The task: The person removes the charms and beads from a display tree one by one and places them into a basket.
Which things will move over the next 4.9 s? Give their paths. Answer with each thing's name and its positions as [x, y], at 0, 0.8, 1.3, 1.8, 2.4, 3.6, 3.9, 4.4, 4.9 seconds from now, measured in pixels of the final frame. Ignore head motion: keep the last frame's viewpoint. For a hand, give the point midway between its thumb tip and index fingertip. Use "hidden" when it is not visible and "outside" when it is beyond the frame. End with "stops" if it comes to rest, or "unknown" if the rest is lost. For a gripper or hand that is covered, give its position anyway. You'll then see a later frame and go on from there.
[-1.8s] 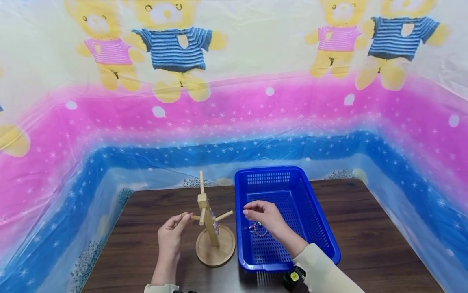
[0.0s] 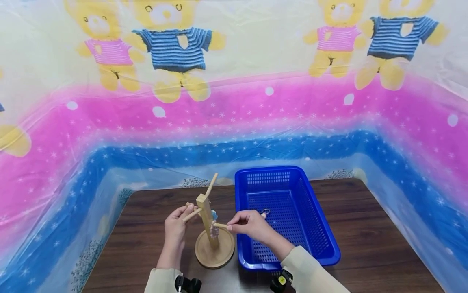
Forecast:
left hand: [191, 203] [205, 196] [206, 199] [201, 198] [179, 199] [187, 195] stops
right hand: [224, 224] [213, 233] [208, 235] [209, 235] [210, 234] [209, 232] [214, 224] stops

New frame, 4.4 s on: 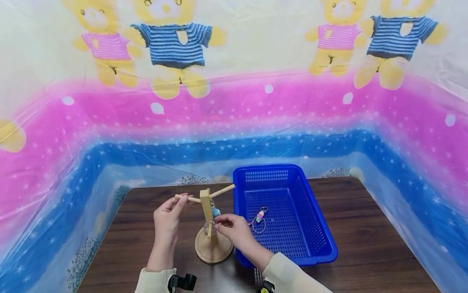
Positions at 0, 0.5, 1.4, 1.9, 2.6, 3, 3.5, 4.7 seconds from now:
pale purple bead bracelet: [210, 228] [210, 229] [210, 233] [210, 236] [209, 242] [211, 247] [228, 237] [260, 223]
right hand: [211, 220] [210, 221] [208, 222] [208, 225] [207, 230] [208, 233] [224, 224] [254, 210]

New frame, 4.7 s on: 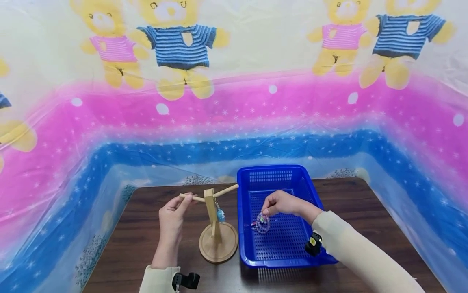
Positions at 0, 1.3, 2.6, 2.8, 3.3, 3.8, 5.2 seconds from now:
pale purple bead bracelet: [263, 223] [275, 223] stops
right hand: [258, 210] [269, 211] [268, 210] [268, 210] [268, 211] [268, 211] [265, 195]

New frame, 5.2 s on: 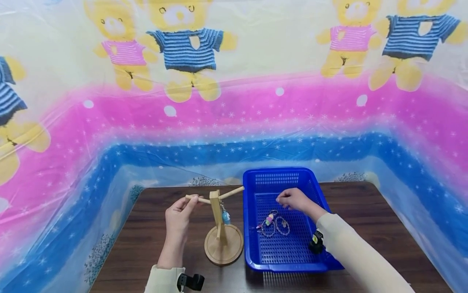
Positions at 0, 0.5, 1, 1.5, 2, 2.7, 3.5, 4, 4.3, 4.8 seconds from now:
left hand: [195, 193] [195, 193] [195, 193] [196, 193] [196, 193] [196, 192] [201, 186] [204, 185] [205, 184] [211, 183]
right hand: [271, 198] [263, 193] [249, 192] [239, 187] [236, 186] [237, 188] [236, 200] [232, 206] [229, 209] [220, 217]

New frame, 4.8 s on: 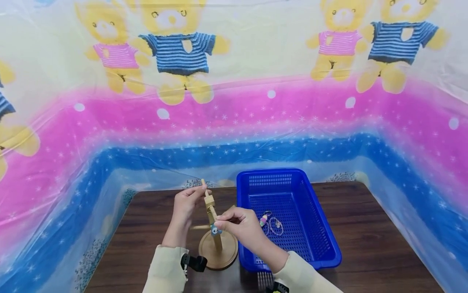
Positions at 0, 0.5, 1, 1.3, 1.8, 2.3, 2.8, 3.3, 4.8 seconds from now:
left hand: [205, 185] [208, 185] [208, 186] [209, 185] [201, 185] [187, 202] [188, 213] [192, 215] [191, 217]
right hand: [213, 218] [205, 220] [203, 222] [203, 222] [202, 222] [203, 222] [202, 222] [202, 222] [213, 208]

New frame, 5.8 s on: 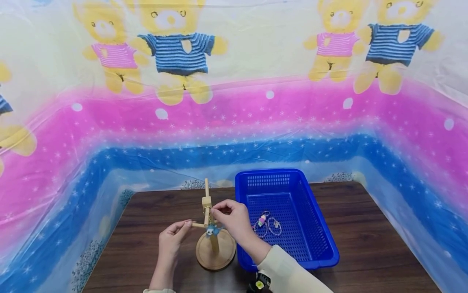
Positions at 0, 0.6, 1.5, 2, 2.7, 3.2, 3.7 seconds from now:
blue charm keychain: [212, 229] [211, 230] [212, 234] [212, 239] [210, 245] [210, 252] [223, 248]
right hand: [208, 207] [208, 208] [207, 215] [207, 218] [207, 223] [207, 229] [218, 227]

